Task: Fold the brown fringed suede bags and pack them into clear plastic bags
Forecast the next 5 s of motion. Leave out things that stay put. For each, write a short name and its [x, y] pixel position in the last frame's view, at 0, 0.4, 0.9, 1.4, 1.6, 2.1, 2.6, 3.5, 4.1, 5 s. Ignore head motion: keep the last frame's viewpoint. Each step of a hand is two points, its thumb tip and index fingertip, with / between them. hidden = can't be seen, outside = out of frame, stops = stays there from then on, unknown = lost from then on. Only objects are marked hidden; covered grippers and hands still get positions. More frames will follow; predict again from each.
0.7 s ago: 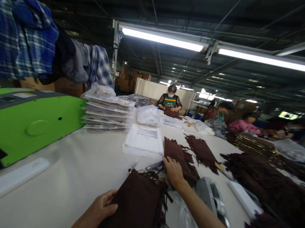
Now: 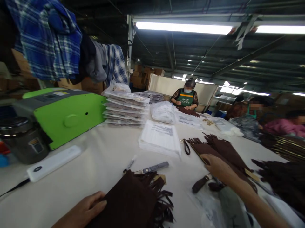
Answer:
brown fringed suede bag with tag and strap: [131, 203] [132, 219] outside outside outside outside [118, 201] [121, 183] [131, 182] outside
brown fringed suede bag: [217, 158] [227, 168] stops
left hand: [108, 200]/[107, 202] [116, 202]/[117, 204] [129, 227]/[140, 192] [91, 184]/[111, 170] [88, 202]/[113, 183] [98, 213]/[120, 183] unknown
right hand: [207, 167]/[198, 159] [126, 210]/[118, 184] [162, 190]/[154, 185] [136, 179]/[147, 166] [143, 182]/[148, 182] [134, 191]/[136, 183] [144, 150]/[145, 130] [147, 196]/[138, 183] [169, 188]/[158, 183] outside

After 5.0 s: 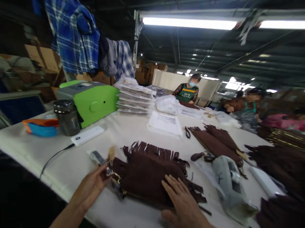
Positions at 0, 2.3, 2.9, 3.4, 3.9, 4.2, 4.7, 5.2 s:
brown fringed suede bag with tag and strap: [148, 177] [151, 168] [143, 167] [148, 174] [142, 172] [139, 176] [146, 178] [151, 172]
left hand: [108, 169]/[110, 162] [164, 184]/[177, 185] [166, 175]/[172, 169] [162, 193]/[179, 191] [165, 181]/[171, 173] [151, 163]/[153, 155] [144, 181]/[150, 169] [147, 182]/[157, 170]

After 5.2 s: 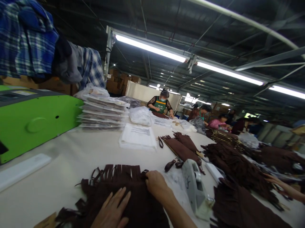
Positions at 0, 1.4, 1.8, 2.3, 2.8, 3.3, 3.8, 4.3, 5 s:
brown fringed suede bag with tag and strap: [125, 199] [124, 209] [119, 198] [123, 193] [122, 206] [125, 206] [130, 195] [132, 195] [126, 196]
left hand: [119, 216]/[132, 194] outside/[52, 224] outside outside outside outside outside/[91, 214] outside/[100, 202] [103, 205]/[109, 178]
right hand: [150, 180]/[145, 181] outside [112, 217]/[95, 213] [115, 206]/[101, 201] outside outside outside outside/[97, 210] [118, 194]/[118, 181]

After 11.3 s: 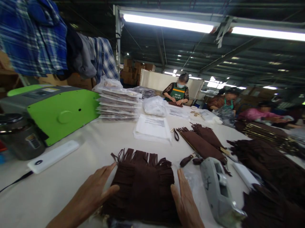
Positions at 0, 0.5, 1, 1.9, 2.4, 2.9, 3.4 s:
brown fringed suede bag with tag and strap: [143, 190] [145, 184] [142, 180] [145, 170] [140, 183] stops
left hand: [119, 186]/[118, 165] [142, 204]/[143, 175] [109, 160]/[115, 159] [138, 166]/[143, 164] [131, 184]/[129, 164] [132, 169]/[136, 160] [131, 166]/[134, 167]
right hand: [172, 187]/[178, 171] [153, 188]/[158, 171] [126, 198]/[128, 173] [147, 168]/[144, 158] [146, 191]/[150, 172] [147, 189]/[151, 170] [143, 194]/[146, 174]

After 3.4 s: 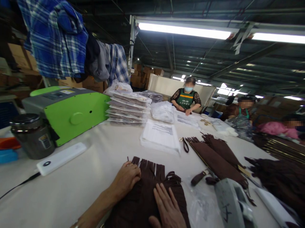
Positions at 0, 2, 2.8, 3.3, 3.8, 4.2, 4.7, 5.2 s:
brown fringed suede bag with tag and strap: [147, 199] [149, 170] [149, 191] [150, 197] [149, 204] [143, 206] [151, 201] [152, 202]
left hand: [137, 177]/[140, 179] [130, 151]/[130, 149] [149, 165]/[149, 162] [150, 176]/[151, 177] [130, 220]/[134, 219] [124, 188]/[132, 191] [140, 184]/[147, 189] [138, 206]/[145, 216]
right hand: [149, 214]/[154, 191] [178, 177]/[174, 171] [151, 171]/[157, 163] [155, 180]/[156, 179] unknown

